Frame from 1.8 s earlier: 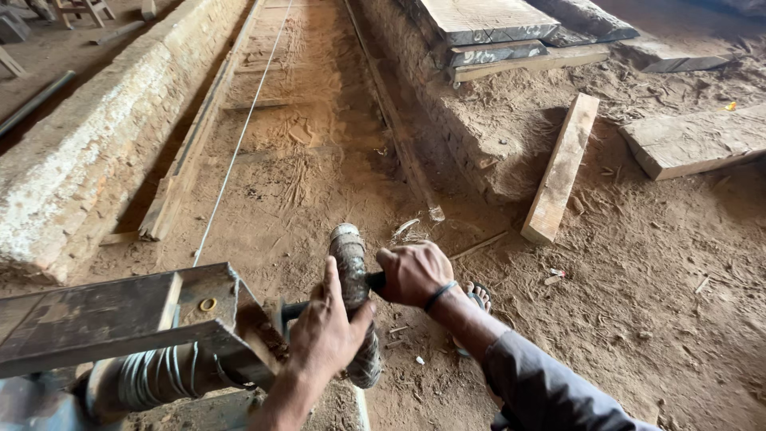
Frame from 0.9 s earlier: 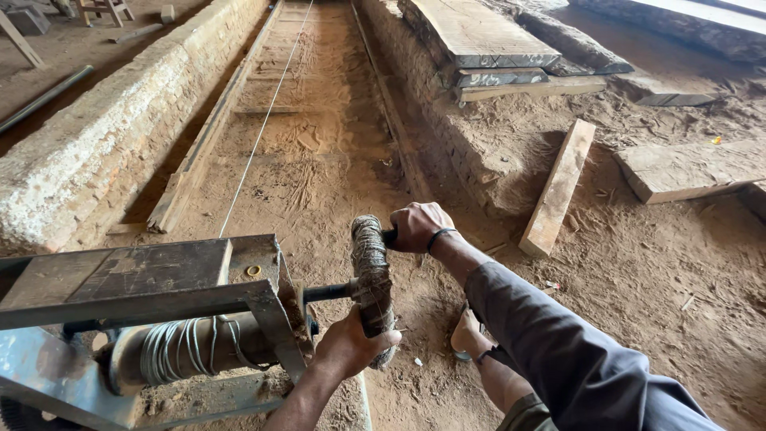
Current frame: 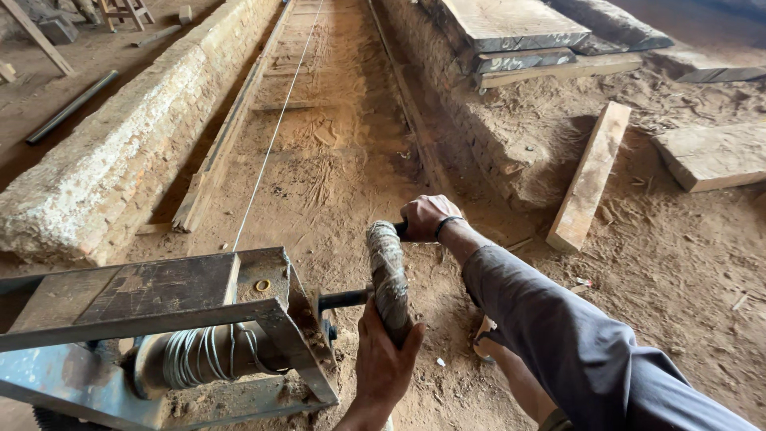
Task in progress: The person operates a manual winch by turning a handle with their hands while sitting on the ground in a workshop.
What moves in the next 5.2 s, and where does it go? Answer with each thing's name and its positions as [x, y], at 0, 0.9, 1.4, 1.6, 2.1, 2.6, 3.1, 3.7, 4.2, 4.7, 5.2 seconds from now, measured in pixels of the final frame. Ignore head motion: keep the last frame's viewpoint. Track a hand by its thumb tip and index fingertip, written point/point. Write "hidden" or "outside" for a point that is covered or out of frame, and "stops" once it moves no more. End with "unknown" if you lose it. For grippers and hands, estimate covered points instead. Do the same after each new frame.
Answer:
wrapped winch handwheel with crank handle: [389, 290] [390, 286] [388, 296] [389, 302] [385, 306] [376, 303] [378, 301] [376, 300] [379, 293] stops
left hand: [421, 326]/[367, 298] [419, 302]/[373, 261] [403, 285]/[365, 240] [405, 271]/[365, 230] [397, 249]/[362, 218] [388, 245]/[364, 232] [390, 236]/[376, 234] [377, 228]/[372, 226] [388, 257]/[366, 231] [393, 274]/[371, 247] [412, 275]/[367, 240]
right hand: [390, 233]/[411, 226] [394, 243]/[410, 239] [398, 257]/[407, 251] [396, 269]/[411, 264] [399, 285]/[411, 283] [398, 295]/[409, 301] [397, 306]/[410, 309] [401, 316]/[411, 320] [402, 325]/[412, 323] [406, 332]/[413, 333] [406, 350]/[420, 350]

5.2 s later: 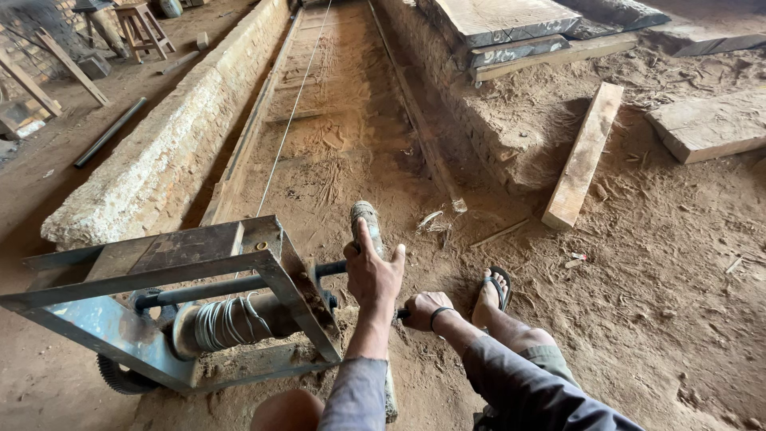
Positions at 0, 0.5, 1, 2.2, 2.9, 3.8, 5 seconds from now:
left hand: [398, 247]/[356, 219] [369, 232]/[349, 201] [366, 221]/[358, 225] [370, 212]/[362, 208] [380, 278]/[353, 238] [389, 296]/[362, 245] [408, 305]/[383, 257]
right hand: [405, 320]/[418, 320] [401, 316]/[412, 317] [396, 317]/[410, 309] [386, 242]/[402, 252] [382, 211]/[399, 222] [384, 193]/[401, 198] [386, 193]/[400, 198]

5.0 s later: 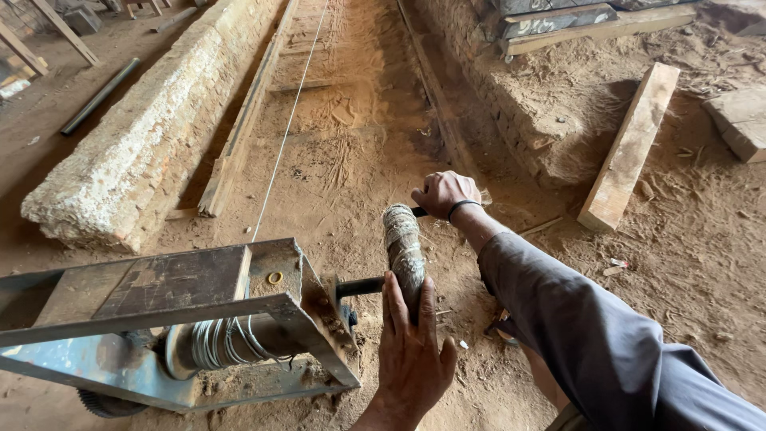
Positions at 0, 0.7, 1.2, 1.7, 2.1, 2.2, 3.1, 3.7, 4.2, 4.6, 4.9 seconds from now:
wrapped winch handwheel with crank handle: [407, 280] [407, 281] [405, 289] [394, 292] [397, 289] [399, 288] [399, 275] [397, 274] [398, 279] [397, 282] [396, 289]
left hand: [446, 336]/[419, 280] [441, 277]/[412, 232] [423, 246]/[404, 212] [416, 224]/[400, 227] [409, 208]/[397, 203] [409, 234]/[397, 209] [413, 267]/[395, 237] [426, 278]/[397, 234] [401, 258]/[381, 212] [397, 249]/[378, 204] [391, 239]/[375, 199]
right hand: [416, 194]/[431, 199] [412, 211]/[428, 213] [416, 237]/[424, 240] [409, 267]/[429, 285] [413, 272]/[424, 290] [414, 276]/[431, 291] [425, 311]/[441, 318] [420, 316]/[442, 330] [422, 326]/[441, 341] [424, 330]/[437, 341] [422, 334]/[438, 344]

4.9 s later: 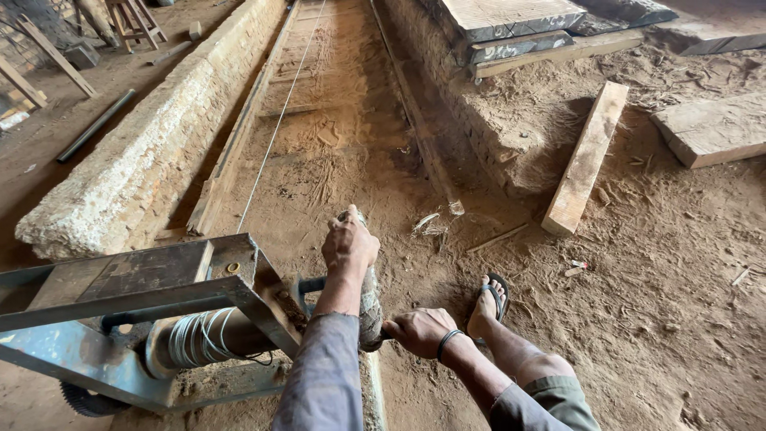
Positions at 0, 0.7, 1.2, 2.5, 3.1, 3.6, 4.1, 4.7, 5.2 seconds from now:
left hand: [357, 240]/[343, 204] [359, 229]/[352, 226] [363, 220]/[356, 224] [355, 252]/[334, 231] [364, 279]/[340, 245] [380, 301]/[344, 249] [390, 315]/[350, 262] [391, 350]/[354, 293] [391, 341]/[348, 292]
right hand: [386, 325]/[403, 335] [385, 328]/[402, 322] [387, 321]/[402, 308] [371, 265]/[398, 262] [373, 236]/[401, 236] [374, 225]/[398, 220] stops

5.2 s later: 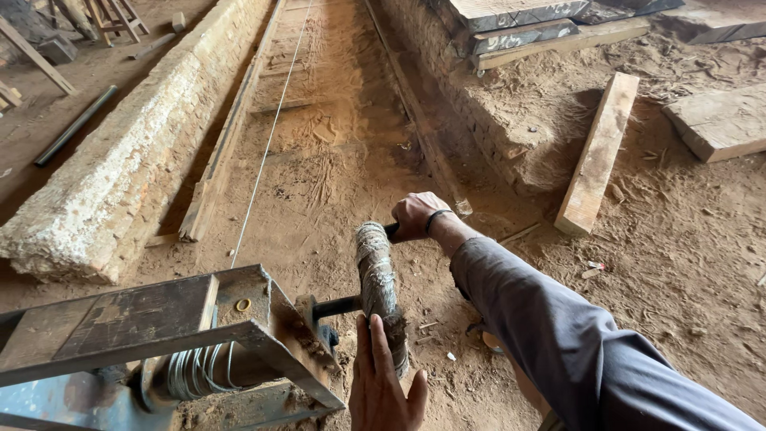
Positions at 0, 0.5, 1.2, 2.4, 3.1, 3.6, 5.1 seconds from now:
left hand: [418, 369]/[369, 317] [419, 337]/[367, 291] [403, 289]/[363, 247] [378, 240]/[363, 231] [373, 226]/[365, 212] [385, 289]/[365, 258] [399, 294]/[366, 259]
right hand: [387, 236]/[409, 228] [389, 242]/[408, 231] [396, 257]/[409, 247] [399, 289]/[405, 291] [397, 303]/[408, 304] [407, 313]/[412, 313] [418, 328]/[421, 330]

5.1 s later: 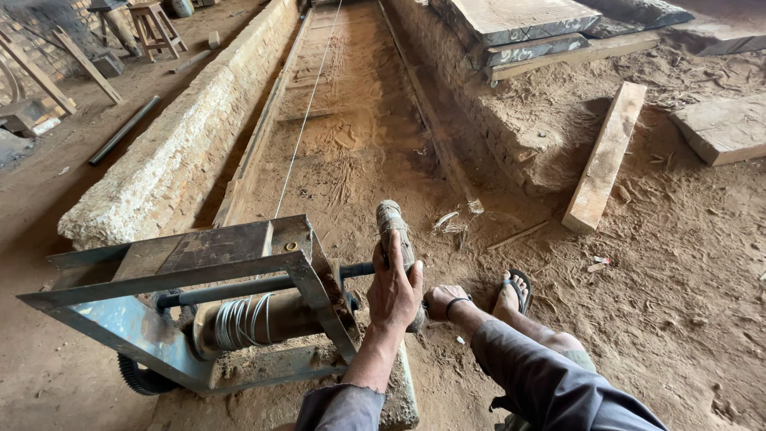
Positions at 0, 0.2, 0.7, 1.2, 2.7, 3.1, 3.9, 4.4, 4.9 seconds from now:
wrapped winch handwheel with crank handle: [400, 267] [399, 267] [400, 265] [398, 264] [412, 271] [414, 275] [416, 274] [402, 273] [401, 273]
left hand: [418, 259]/[391, 228] [416, 257]/[389, 227] [421, 255]/[391, 226] [415, 245]/[382, 211] [402, 220]/[385, 196] [404, 219]/[393, 205] [410, 220]/[404, 222] [395, 200]/[390, 208] [413, 285]/[376, 243]
right hand: [432, 306]/[435, 309] [433, 310]/[434, 312] [435, 318]/[437, 318] [432, 321]/[438, 320] [440, 312]/[443, 304] [437, 306]/[441, 298] [427, 273]/[441, 267] [413, 258]/[436, 258] [410, 250]/[434, 252]

